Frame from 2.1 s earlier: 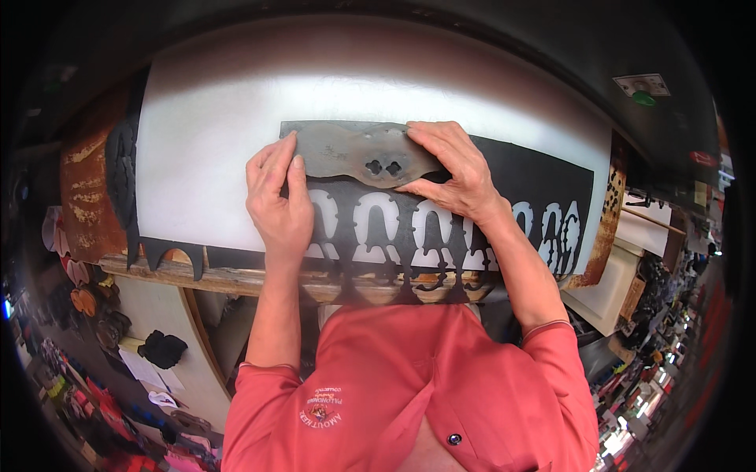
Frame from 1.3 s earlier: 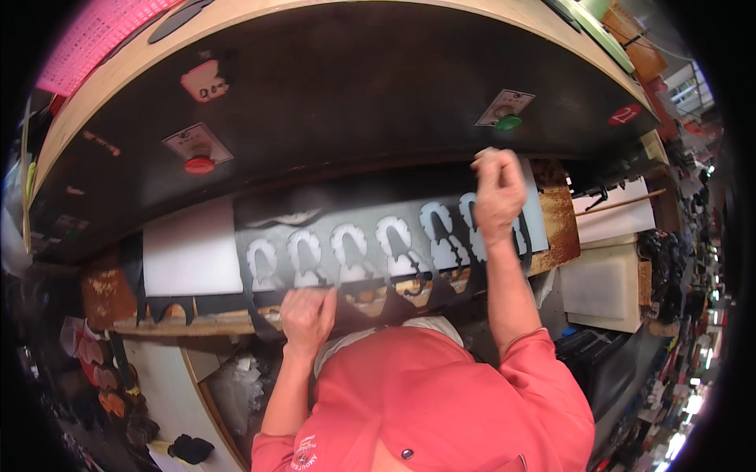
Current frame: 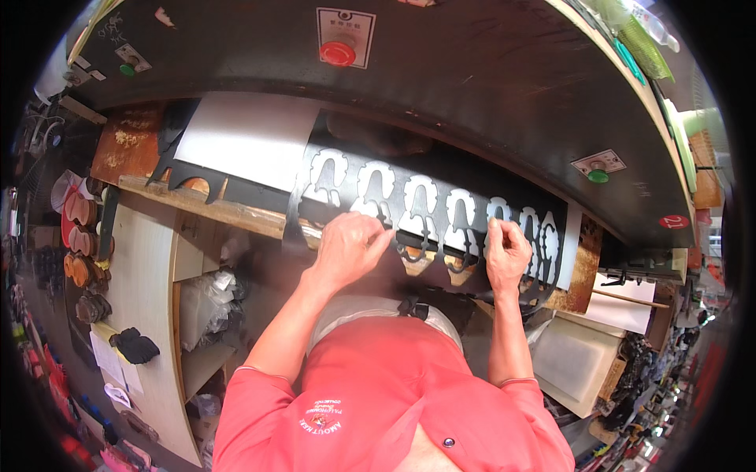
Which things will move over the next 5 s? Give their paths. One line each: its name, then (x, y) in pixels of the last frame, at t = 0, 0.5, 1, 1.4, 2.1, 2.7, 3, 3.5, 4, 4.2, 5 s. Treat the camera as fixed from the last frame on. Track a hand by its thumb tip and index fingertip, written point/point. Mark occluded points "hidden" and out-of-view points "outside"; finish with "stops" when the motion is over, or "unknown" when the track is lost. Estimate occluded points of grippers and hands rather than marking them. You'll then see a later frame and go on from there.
sole-shaped metal cutting die: (378, 133) (361, 139) (489, 128) (499, 171) (459, 169) (463, 172) (463, 172) (470, 175) (470, 179) (473, 179) (470, 172)
black scalloped leather cutout: hidden hidden (448, 157) (458, 159) (279, 136) (187, 103) (186, 110) hidden hidden hidden hidden
left hand: (390, 234)/(375, 240) (333, 160)/(324, 127) (333, 162)/(327, 140) (413, 182)/(403, 145) (268, 157)/(279, 173) (176, 111)/(182, 128) (170, 122)/(166, 135) (272, 128)/(276, 120) (417, 180)/(427, 159) (416, 177)/(427, 157) (403, 249)/(395, 254)
right hand: (488, 219)/(489, 222) (370, 168)/(369, 125) (486, 140)/(489, 120) (500, 181)/(500, 159) (457, 193)/(470, 166) (463, 196)/(474, 167) (461, 195)/(472, 166) (477, 198)/(476, 165) (483, 214)/(507, 182) (483, 214)/(507, 182) (565, 204)/(562, 209)

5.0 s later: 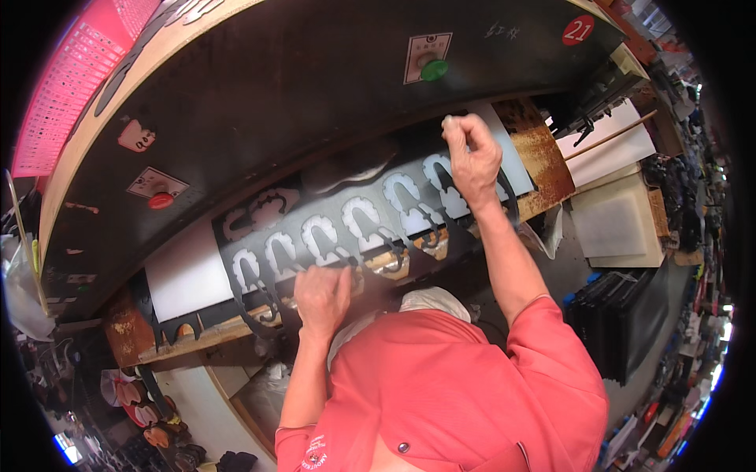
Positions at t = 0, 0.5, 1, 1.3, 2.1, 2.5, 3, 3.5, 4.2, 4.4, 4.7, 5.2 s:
sole-shaped metal cutting die: (348, 169) (348, 169) (348, 169) (348, 169) (339, 163) (400, 126) (415, 148) (423, 152) stops
black scalloped leather cutout: hidden hidden hidden hidden hidden (350, 191) (357, 190) (353, 194) (503, 125) (437, 140) (332, 215) (254, 218)
left hand: (346, 271)/(341, 280) (347, 239)/(339, 253) (343, 242)/(338, 253) (344, 267)/(339, 273) (309, 233)/(292, 207) (313, 227)/(294, 204) (353, 212)/(344, 191) (335, 212)/(330, 194) (304, 203)/(301, 197) (310, 210)/(309, 203) (316, 228)/(335, 227) (242, 237)/(248, 232)
right hand: (443, 123)/(446, 129) (452, 188)/(456, 192) (448, 189)/(452, 191) (437, 206)/(445, 210) (352, 185)/(346, 152) (413, 121)/(394, 124) (418, 165)/(429, 140) (368, 213)/(368, 182) (479, 99)/(465, 105) (442, 136)/(435, 126) (341, 221)/(336, 185) (375, 203)/(370, 187)

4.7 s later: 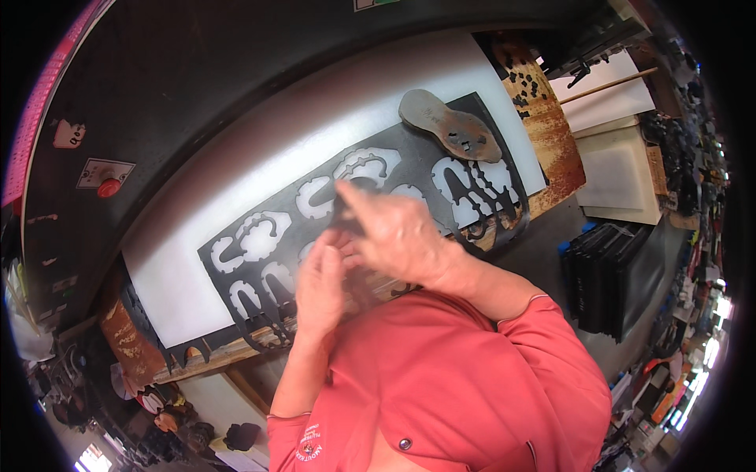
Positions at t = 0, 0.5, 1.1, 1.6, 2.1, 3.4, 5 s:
black scalloped leather cutout: (344, 217) (241, 219) (150, 287) (279, 262) (297, 282) (295, 258) hidden
left hand: (327, 239)/(346, 226) (233, 246)/(238, 235) (153, 303)/(150, 293) (284, 291)/(281, 266) (293, 301)/(297, 281) (288, 274)/(288, 261) (317, 181)/(317, 165)
right hand: (356, 224)/(344, 181) (387, 187)/(380, 167) (388, 179)/(383, 170) (276, 274)/(261, 248) (303, 278)/(288, 264) (307, 234)/(303, 235) (451, 154)/(467, 110)

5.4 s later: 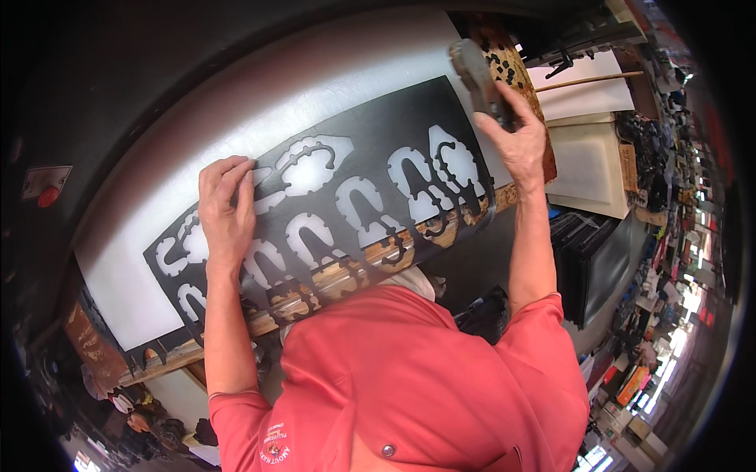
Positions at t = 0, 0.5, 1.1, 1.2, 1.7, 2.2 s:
sole-shaped metal cutting die: (482, 85) (406, 111) (593, 108) (528, 102) (521, 109) (528, 124)
right hand: (474, 117)/(491, 86) (427, 144)/(422, 93) (614, 145)/(555, 81) (561, 121)/(507, 87) (509, 123)/(530, 109) (391, 121)/(403, 89)

